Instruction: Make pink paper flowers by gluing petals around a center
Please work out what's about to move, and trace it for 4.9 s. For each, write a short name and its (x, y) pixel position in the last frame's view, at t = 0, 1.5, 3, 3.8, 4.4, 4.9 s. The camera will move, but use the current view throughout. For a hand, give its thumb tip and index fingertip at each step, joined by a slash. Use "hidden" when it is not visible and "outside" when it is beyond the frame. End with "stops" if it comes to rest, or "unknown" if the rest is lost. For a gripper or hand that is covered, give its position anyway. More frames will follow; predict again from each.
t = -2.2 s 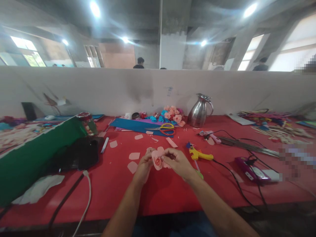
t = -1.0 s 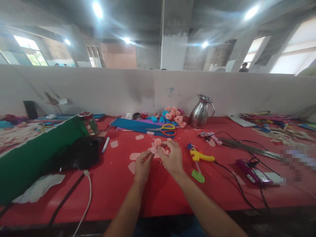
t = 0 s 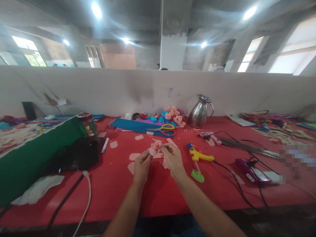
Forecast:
left hand: (154, 153)/(155, 148) (156, 156)/(156, 151) (149, 152)/(152, 151) (151, 153)/(153, 157) (157, 157)/(156, 156) (158, 159)/(155, 152)
right hand: (161, 145)/(159, 148) (159, 154)/(158, 153) (161, 158)/(157, 157) (158, 160)/(157, 158) (159, 158)/(159, 156) (160, 159)/(158, 155)

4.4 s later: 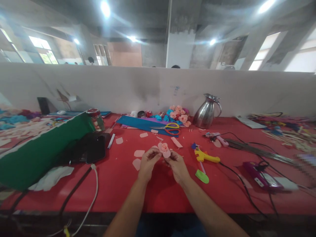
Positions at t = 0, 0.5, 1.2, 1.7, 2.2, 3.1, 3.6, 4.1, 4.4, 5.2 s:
right hand: (163, 156)/(163, 154) (165, 156)/(163, 152) (167, 153)/(164, 151) (172, 148)/(168, 150) (172, 147)/(167, 150) (171, 148)/(168, 153) (166, 154)/(164, 152) (170, 150)/(168, 150) stops

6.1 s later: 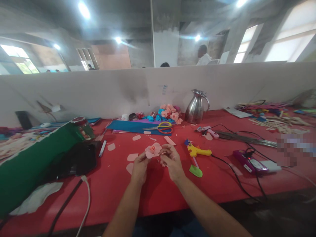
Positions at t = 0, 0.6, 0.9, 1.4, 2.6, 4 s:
pink paper flower: (153, 151) (152, 148) (150, 148) (149, 148) (137, 143) (154, 149)
left hand: (154, 156)/(153, 150) (153, 155)/(154, 151) (152, 154)/(152, 150) (152, 153)/(150, 149) (140, 151)/(139, 149) (154, 153)/(154, 152)
right hand: (161, 156)/(163, 148) (158, 157)/(155, 153) (159, 159)/(153, 155) (159, 188)/(146, 190) (156, 152)/(156, 151) (160, 160)/(160, 155)

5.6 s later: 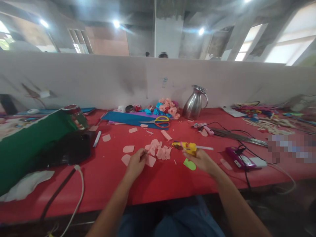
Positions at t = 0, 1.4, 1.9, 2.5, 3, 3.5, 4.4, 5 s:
yellow hot glue gun: (189, 148) (170, 160) (171, 159) (171, 158) (171, 157) (172, 159) (169, 164) (165, 156)
right hand: (184, 154)/(181, 154) (168, 166)/(167, 165) (168, 164)/(168, 162) (168, 163)/(168, 162) (168, 162)/(169, 162) (169, 164)/(170, 164) (168, 168)/(169, 169) (162, 162)/(167, 163)

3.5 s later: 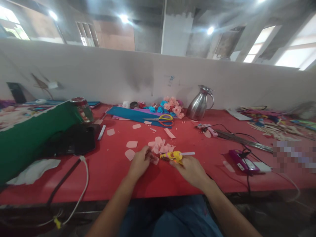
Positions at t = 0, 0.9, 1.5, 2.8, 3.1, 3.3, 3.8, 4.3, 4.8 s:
pink paper flower: (158, 145) (158, 145) (158, 145) (150, 142) (143, 139) (140, 139) (139, 137) (144, 134) (146, 136)
yellow hot glue gun: (175, 157) (172, 161) (168, 153) (196, 148) stops
pink paper petal: (155, 159) (155, 159) (155, 159) (155, 159) (153, 159) (153, 159) (152, 134) (158, 133) (158, 133)
left hand: (149, 153)/(152, 154) (150, 153)/(152, 154) (151, 152)/(152, 154) (145, 150)/(146, 152) (141, 147)/(142, 148) (139, 147)/(140, 146) (140, 144)/(139, 142) (149, 142)/(148, 140) (150, 143)/(149, 138)
right hand: (172, 161)/(172, 162) (170, 165)/(171, 166) (165, 158)/(170, 160) (164, 152)/(157, 148) (153, 159)/(151, 153) (155, 160)/(151, 154) (153, 132)/(152, 133) (160, 131)/(157, 131) (158, 132)/(155, 133)

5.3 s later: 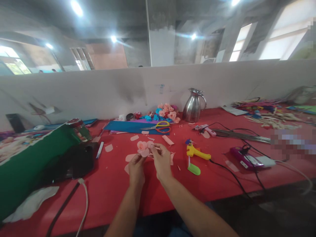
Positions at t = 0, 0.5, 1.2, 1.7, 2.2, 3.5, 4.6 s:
pink paper flower: (143, 149) (143, 150) (145, 151) (148, 150) (148, 150) (149, 150) (132, 151)
left hand: (147, 154)/(146, 150) (147, 155)/(146, 151) (150, 157)/(149, 153) (152, 157)/(151, 152) (153, 158)/(152, 153) (150, 156)/(149, 151) (138, 154)/(136, 155)
right hand: (152, 145)/(151, 145) (152, 154)/(151, 149) (149, 155)/(151, 150) (150, 156)/(152, 149) (150, 156)/(148, 153) (151, 156)/(149, 156) (165, 147)/(163, 149)

